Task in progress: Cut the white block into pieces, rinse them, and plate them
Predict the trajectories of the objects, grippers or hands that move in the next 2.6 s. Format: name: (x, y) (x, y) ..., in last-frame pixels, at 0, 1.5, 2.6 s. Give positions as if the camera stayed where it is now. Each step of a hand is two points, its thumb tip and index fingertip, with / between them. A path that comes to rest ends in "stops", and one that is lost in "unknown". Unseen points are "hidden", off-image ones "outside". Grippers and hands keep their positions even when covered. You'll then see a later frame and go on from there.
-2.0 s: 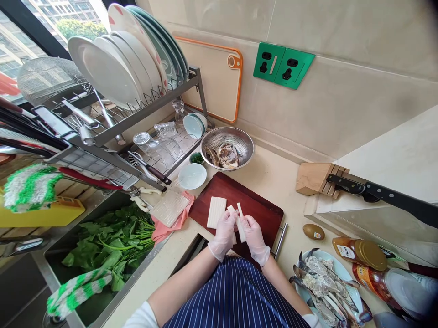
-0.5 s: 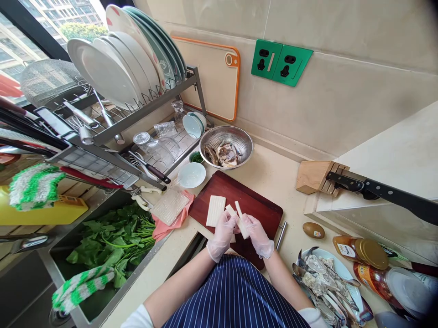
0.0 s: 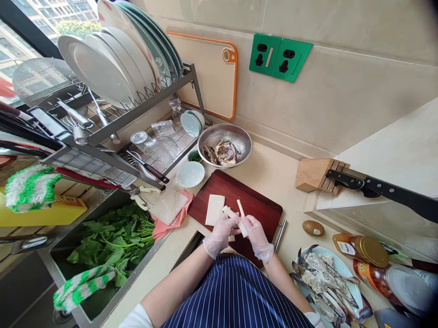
left hand: (243, 215)/(237, 217) (253, 233)/(249, 224) (251, 233)/(246, 230)
right hand: (241, 216)/(243, 226) (245, 218)/(244, 229) (244, 226)/(244, 236)

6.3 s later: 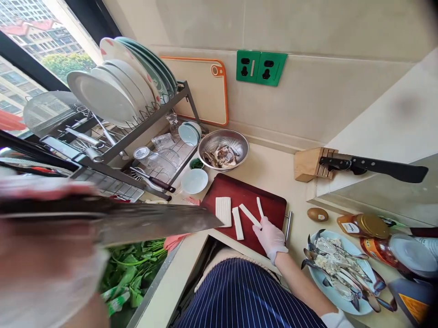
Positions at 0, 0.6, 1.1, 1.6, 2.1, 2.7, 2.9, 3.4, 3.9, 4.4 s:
cleaver with dark handle: hidden (277, 210) (282, 220) (263, 225) (261, 226) (261, 225) (260, 225) (261, 225) (260, 224) (261, 229)
right hand: (256, 228)/(260, 228) (279, 210)/(261, 202) (291, 246)/(292, 242) (272, 244)/(274, 242) (270, 245)/(273, 243) (271, 246)/(272, 243) (271, 245)/(272, 242) (270, 246)/(271, 243) (270, 246)/(272, 246) (270, 248)/(271, 251)

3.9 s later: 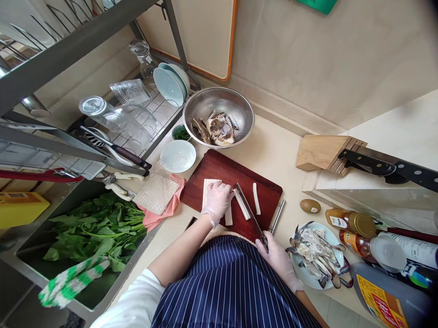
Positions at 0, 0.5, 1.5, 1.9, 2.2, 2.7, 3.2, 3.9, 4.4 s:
cleaver with dark handle: (251, 213) (251, 218) (251, 204) (251, 216) (253, 218) (261, 211) (272, 224) (278, 211) (267, 210)
wide white strip: (242, 204) (244, 206) (244, 206) (244, 206) (244, 206) (244, 206) (256, 194) (253, 195) (252, 195)
left hand: (232, 191)/(231, 194) (251, 177)/(257, 166) (248, 176)/(260, 172) (246, 176)/(259, 175) (252, 178)/(262, 174) (234, 205)/(235, 194) (262, 202)/(256, 183) (237, 206)/(245, 189) (240, 203)/(244, 192)

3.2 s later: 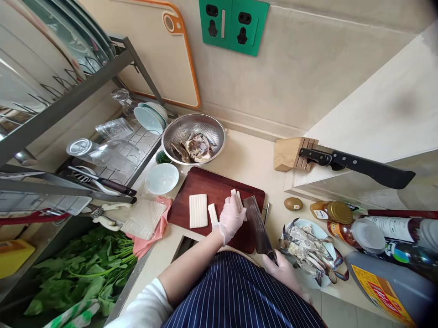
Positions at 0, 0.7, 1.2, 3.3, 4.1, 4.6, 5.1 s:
cleaver with dark handle: (259, 228) (261, 214) (250, 215) hidden (249, 224) (243, 226) (242, 225)
wide white strip: (213, 215) (213, 215) (213, 215) (213, 215) (229, 213) (223, 215) (223, 215)
left hand: (244, 207)/(236, 191) (223, 216)/(228, 198) (225, 212)/(228, 201) (235, 192)/(236, 186) (229, 222)/(232, 220) (206, 206)/(209, 201) (206, 207)/(210, 202)
right hand: (265, 253)/(265, 254) (269, 234)/(270, 234) (260, 236)/(261, 235) unknown

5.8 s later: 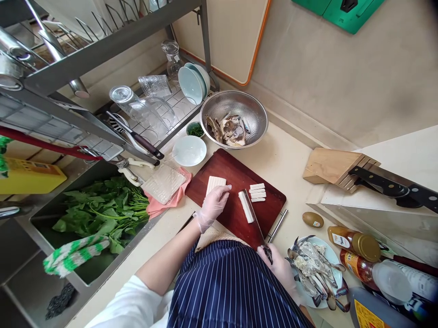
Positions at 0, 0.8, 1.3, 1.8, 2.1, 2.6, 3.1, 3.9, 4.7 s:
cleaver with dark handle: (257, 221) (257, 222) (256, 221) (255, 223) (255, 224) (254, 224) (251, 224) (252, 222) (274, 244)
wide white strip: (246, 207) (246, 207) (246, 207) (246, 207) (246, 207) (246, 207) (246, 207) (246, 207) (251, 217)
left hand: (227, 193)/(232, 188) (228, 193)/(232, 188) (234, 190)/(237, 184) (257, 187)/(263, 183) (258, 187)/(263, 185) (257, 187)/(265, 183) (253, 187)/(266, 179) (260, 187)/(265, 182) (243, 214)/(244, 211)
right hand: (260, 246)/(261, 249) (260, 246)/(260, 249) (259, 245)/(260, 249) (258, 245)/(259, 249) (257, 245)/(257, 250) (253, 244)/(252, 251) (250, 243)/(247, 253) unknown

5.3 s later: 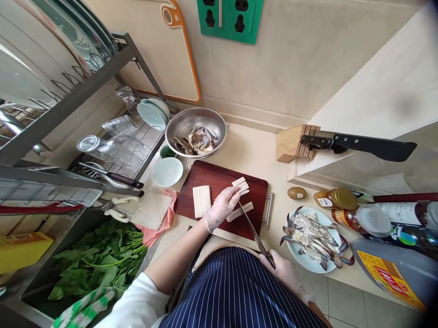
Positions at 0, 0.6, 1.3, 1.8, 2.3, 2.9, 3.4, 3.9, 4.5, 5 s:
large white ridged block: (202, 201) (202, 201) (202, 201) (202, 196) (217, 202) (218, 206) (226, 204) (225, 204) (225, 204) (227, 210)
cleaver with dark handle: (253, 229) (251, 226) (277, 231) (266, 234) (259, 224) (252, 218) (240, 210) (238, 208) (239, 208) (240, 216)
wide white strip: (240, 211) (240, 211) (243, 207) (247, 199) stops
left hand: (239, 194)/(242, 189) (246, 188)/(253, 184) (236, 208)/(236, 202) (217, 203)/(214, 186) (206, 209)/(206, 194) (216, 219)/(211, 204) (224, 222)/(222, 209) (223, 221)/(222, 209) (223, 221)/(221, 209) (234, 190)/(232, 177)
right hand: (261, 253)/(266, 262) (261, 248)/(262, 259) (283, 253)/(278, 255) (278, 255)/(281, 260) (266, 244)/(269, 246) (260, 238)/(263, 244) (246, 226)/(252, 234) stops

